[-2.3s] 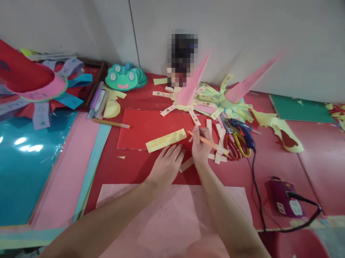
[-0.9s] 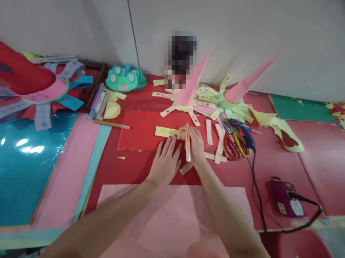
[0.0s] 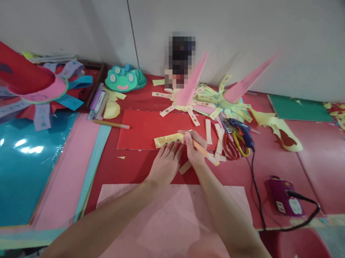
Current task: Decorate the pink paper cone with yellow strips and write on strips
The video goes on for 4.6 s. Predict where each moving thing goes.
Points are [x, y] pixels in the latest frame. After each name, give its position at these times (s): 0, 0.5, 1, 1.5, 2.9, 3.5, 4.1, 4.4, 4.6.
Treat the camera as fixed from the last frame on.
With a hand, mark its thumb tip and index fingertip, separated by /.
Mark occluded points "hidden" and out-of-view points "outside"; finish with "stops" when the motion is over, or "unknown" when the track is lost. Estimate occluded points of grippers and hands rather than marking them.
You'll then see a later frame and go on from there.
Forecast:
orange pen: [201, 149] [200, 139] [197, 142] [196, 139] stops
right hand: [187, 135]/[179, 133] [183, 130]/[185, 137] [177, 135]/[182, 142] [180, 132]/[186, 141] [181, 132]/[186, 141] stops

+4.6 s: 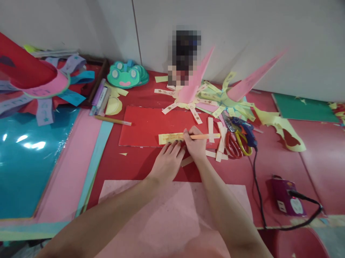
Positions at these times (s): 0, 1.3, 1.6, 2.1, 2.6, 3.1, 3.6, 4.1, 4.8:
left hand: [179, 156]/[183, 149] [187, 158]/[185, 145] [185, 156]/[182, 143] [185, 157]/[183, 144] stops
right hand: [186, 130]/[191, 139] [191, 126]/[188, 126] [191, 126]/[187, 126] [191, 126]/[187, 126] [185, 128]/[183, 136] [183, 128]/[189, 139] stops

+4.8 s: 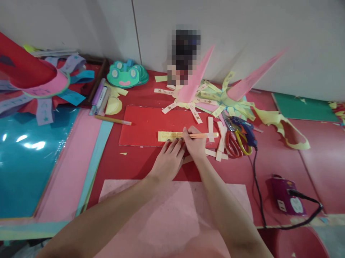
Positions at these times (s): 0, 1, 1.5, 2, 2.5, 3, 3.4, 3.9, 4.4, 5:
orange pen: [198, 135] [199, 135] [200, 135] [200, 135] [201, 135] [207, 134] [205, 134] [202, 136] stops
right hand: [184, 128]/[189, 139] [186, 128]/[190, 139] [185, 128]/[190, 139] [186, 128]/[191, 139] [186, 129]/[192, 139] [192, 127]/[196, 138] [190, 127]/[195, 138] [187, 127]/[192, 139] stops

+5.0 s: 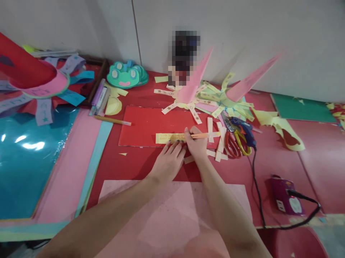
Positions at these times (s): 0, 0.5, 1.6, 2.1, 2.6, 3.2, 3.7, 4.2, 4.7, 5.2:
orange pen: [201, 135] [201, 135] [201, 135] [204, 134] [203, 133] [216, 133] [219, 134] [211, 140] [208, 139] [207, 138]
left hand: [182, 155]/[184, 148] [182, 156]/[185, 149] [182, 156]/[185, 148] [182, 156]/[186, 148] [183, 156]/[185, 148] [189, 157]/[188, 144] [191, 158]/[187, 145] [191, 157]/[189, 144] [189, 155]/[188, 144] [189, 154]/[189, 146]
right hand: [186, 128]/[191, 139] [186, 129]/[191, 140] [188, 129]/[192, 139] [189, 129]/[194, 138] [188, 129]/[194, 138] [201, 124]/[200, 132] [203, 125]/[202, 135] [192, 131]/[195, 137] [190, 131]/[195, 140] [190, 130]/[194, 140]

